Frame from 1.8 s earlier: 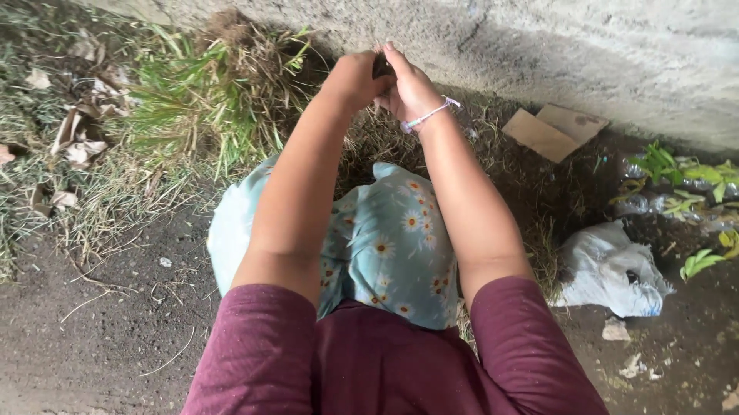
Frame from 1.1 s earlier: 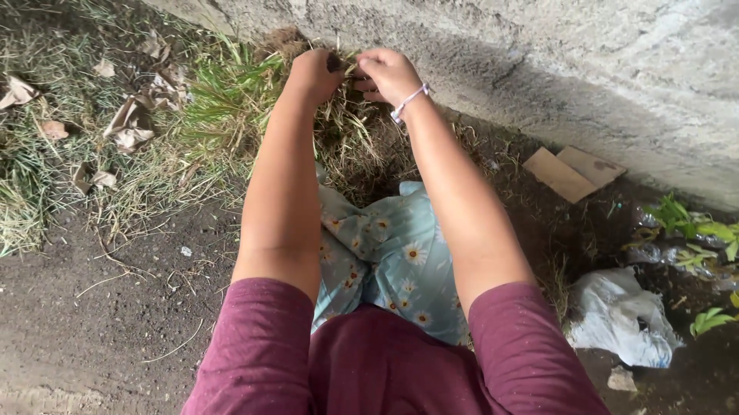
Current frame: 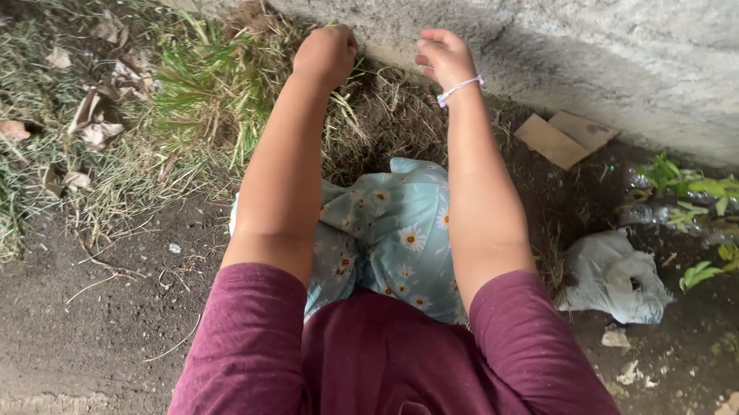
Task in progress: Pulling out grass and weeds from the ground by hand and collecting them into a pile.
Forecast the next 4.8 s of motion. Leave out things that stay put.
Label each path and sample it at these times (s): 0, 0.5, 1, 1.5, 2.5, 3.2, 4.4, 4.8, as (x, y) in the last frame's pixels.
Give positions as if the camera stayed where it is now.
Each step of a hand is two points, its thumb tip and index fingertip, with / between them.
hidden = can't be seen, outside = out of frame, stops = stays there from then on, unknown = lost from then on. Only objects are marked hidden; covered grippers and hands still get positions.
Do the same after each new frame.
left hand: (345, 46)/(350, 49) (398, 68)/(398, 60) (409, 95)/(406, 100) (410, 112)/(420, 114) (425, 119)/(428, 122) (426, 128)/(431, 127) (435, 140)/(428, 136) (430, 139)/(425, 135)
right hand: (419, 42)/(419, 33) (476, 81)/(476, 76) (492, 147)/(493, 144) (472, 204)/(473, 203) (456, 205)/(450, 196) (437, 197)/(432, 183) (468, 175)/(470, 172) (477, 170)/(480, 163)

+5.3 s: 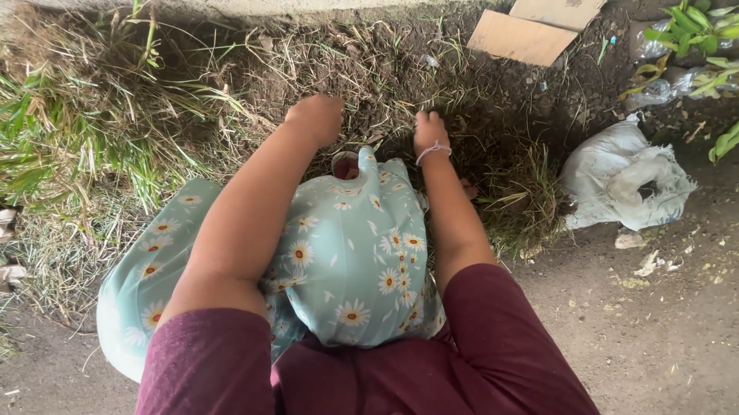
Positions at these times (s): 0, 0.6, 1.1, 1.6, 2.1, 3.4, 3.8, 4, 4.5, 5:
handful of weeds with soil: (425, 113) (436, 98) (392, 91) (371, 97) (347, 99) (342, 104) (340, 108) stops
weed with thick pale stalk: hidden hidden hidden hidden hidden (440, 85) (451, 85) (455, 83) (449, 90) (418, 80)
left hand: (338, 122)/(333, 115) (326, 112)/(337, 103) (387, 120)/(383, 80) (366, 107)/(368, 93) (353, 104)/(348, 97) (350, 109)/(345, 100) (347, 113)/(342, 105) (346, 114)/(342, 105) (348, 115)/(343, 105) (352, 116)/(348, 109)
right hand: (416, 128)/(421, 120) (435, 102)/(439, 85) (394, 98)/(393, 73) (378, 94)/(384, 73) (423, 146)/(454, 129) (438, 98)/(440, 82) (452, 89)/(451, 85) (452, 91)/(457, 79) (444, 88)/(439, 81) (412, 87)/(410, 80)

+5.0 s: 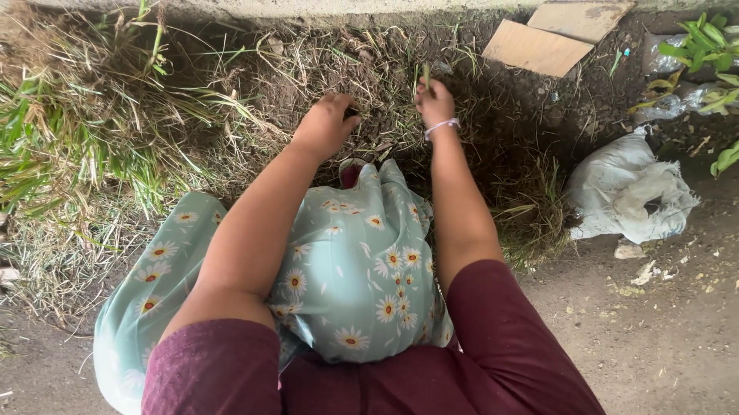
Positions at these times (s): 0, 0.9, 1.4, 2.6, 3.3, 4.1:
handful of weeds with soil: (350, 112) (346, 114) (355, 107) (345, 74) (183, 73) (62, 91)
weed with thick pale stalk: (425, 81) (417, 90) (405, 99) hidden hidden hidden
left hand: (358, 118)/(354, 110) (351, 122)/(346, 110) (368, 107)/(361, 96) (346, 97)/(343, 84) (203, 77)/(199, 74) (84, 101)/(67, 75)
right hand: (419, 87)/(417, 80) (408, 101)/(425, 81) (403, 97)/(398, 79) (370, 90)/(357, 63) (199, 77)/(191, 32) (72, 103)/(66, 82)

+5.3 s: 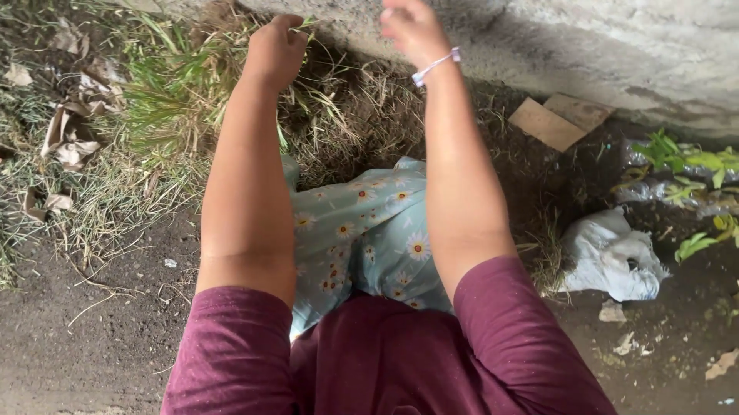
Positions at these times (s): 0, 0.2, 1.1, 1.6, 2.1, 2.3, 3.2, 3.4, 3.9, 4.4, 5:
green weed stem with roots: hidden hidden hidden hidden hidden hidden hidden hidden hidden (443, 109) (421, 105)
left hand: (301, 34)/(297, 20) (330, 50)/(327, 35) (373, 117)/(378, 114) (395, 126)/(403, 126) (397, 140)/(395, 133) (397, 136)/(395, 130) (385, 140)/(389, 140) (366, 149)/(367, 144) (365, 152)/(375, 145) (369, 151)/(385, 147) (415, 116)/(407, 117)
right hand: (384, 12)/(381, 2) (440, 34)/(436, 28) (459, 173)/(460, 168) (444, 166)/(440, 148) (450, 172)/(448, 159) (460, 148)/(464, 140) (452, 145)/(451, 127) (467, 139)/(472, 125) (473, 131)/(479, 122) (433, 125)/(439, 107) (420, 116)/(419, 115)

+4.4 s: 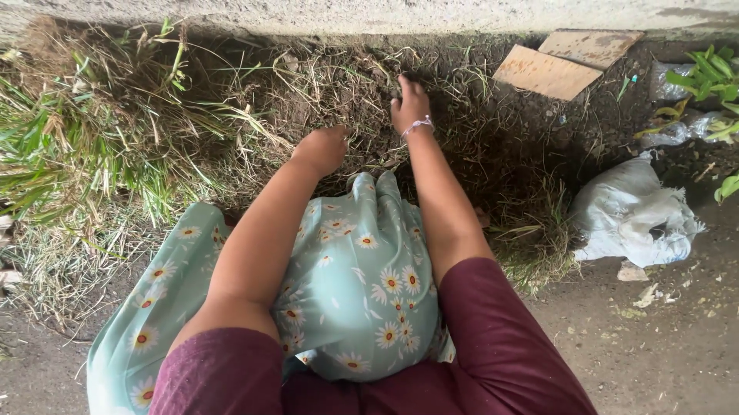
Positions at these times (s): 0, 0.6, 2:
green weed stem with roots: (404, 76) (366, 91) (331, 93)
left hand: (316, 162)/(337, 149) (358, 116)/(352, 111) (341, 100)/(342, 113)
right hand: (396, 100)/(400, 75) (367, 109)/(368, 103) (406, 113)/(415, 105)

